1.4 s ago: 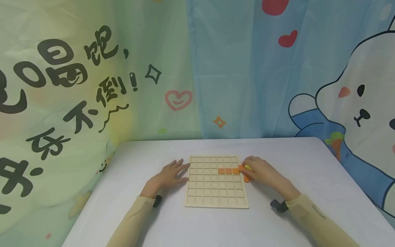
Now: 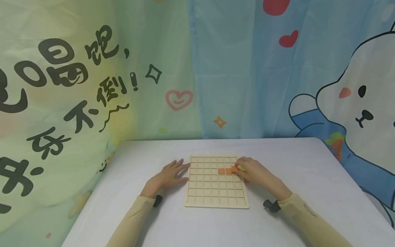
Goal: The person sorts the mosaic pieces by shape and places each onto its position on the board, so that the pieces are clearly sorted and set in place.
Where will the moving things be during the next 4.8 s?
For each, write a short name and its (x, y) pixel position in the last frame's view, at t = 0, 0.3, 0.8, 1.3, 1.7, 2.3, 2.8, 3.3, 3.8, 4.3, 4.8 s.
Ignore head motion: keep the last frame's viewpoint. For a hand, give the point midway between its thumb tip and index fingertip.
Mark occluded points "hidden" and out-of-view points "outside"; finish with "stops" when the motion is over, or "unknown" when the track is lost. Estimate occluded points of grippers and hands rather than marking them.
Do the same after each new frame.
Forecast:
orange square tile: (235, 169) (233, 169) (230, 169) (228, 169) (226, 170) (224, 169) (222, 170) (219, 171) (216, 171) stops
right hand: (238, 168) (236, 168) (235, 169) (233, 169) (231, 169) (229, 169) (227, 170) (224, 171) (221, 171) stops

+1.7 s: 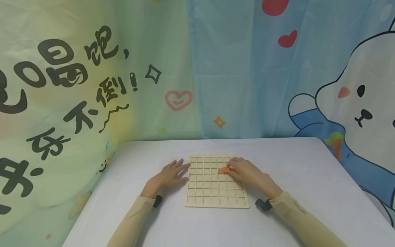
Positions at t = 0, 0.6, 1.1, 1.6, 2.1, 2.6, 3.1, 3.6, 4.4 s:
orange square tile: (226, 169) (224, 169) (222, 170) (219, 171) (216, 171) stops
right hand: (231, 169) (229, 169) (227, 170) (224, 171) (221, 171) stops

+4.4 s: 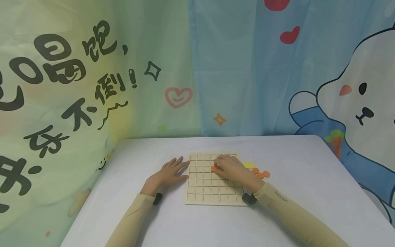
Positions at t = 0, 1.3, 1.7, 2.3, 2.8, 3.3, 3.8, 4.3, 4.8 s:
right hand: (220, 169) (233, 164) (239, 163) (252, 161) stops

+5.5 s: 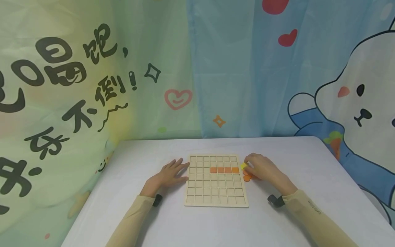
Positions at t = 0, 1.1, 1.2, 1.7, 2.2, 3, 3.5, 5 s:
yellow square tile: (244, 165) (235, 167) (235, 167) (231, 167) (225, 167) (216, 168) (210, 170) (206, 169)
right hand: (248, 165) (238, 167) (238, 167) (234, 167) (229, 167) (221, 168) (215, 171) (210, 169)

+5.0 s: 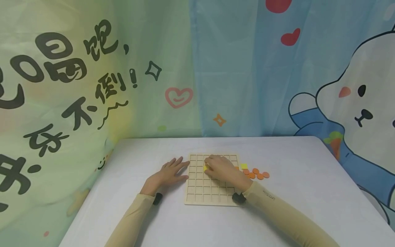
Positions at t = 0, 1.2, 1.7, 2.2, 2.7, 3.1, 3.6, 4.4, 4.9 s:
right hand: (210, 168) (222, 163) (233, 161) (243, 160) (246, 162) stops

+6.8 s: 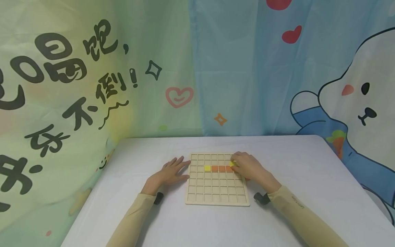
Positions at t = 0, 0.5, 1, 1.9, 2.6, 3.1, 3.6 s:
yellow square tile: (232, 163) (229, 164) (225, 164) (219, 165) (214, 166) (211, 165) (206, 164)
right hand: (235, 163) (232, 163) (227, 164) (222, 166) (218, 166) (215, 166) (209, 165)

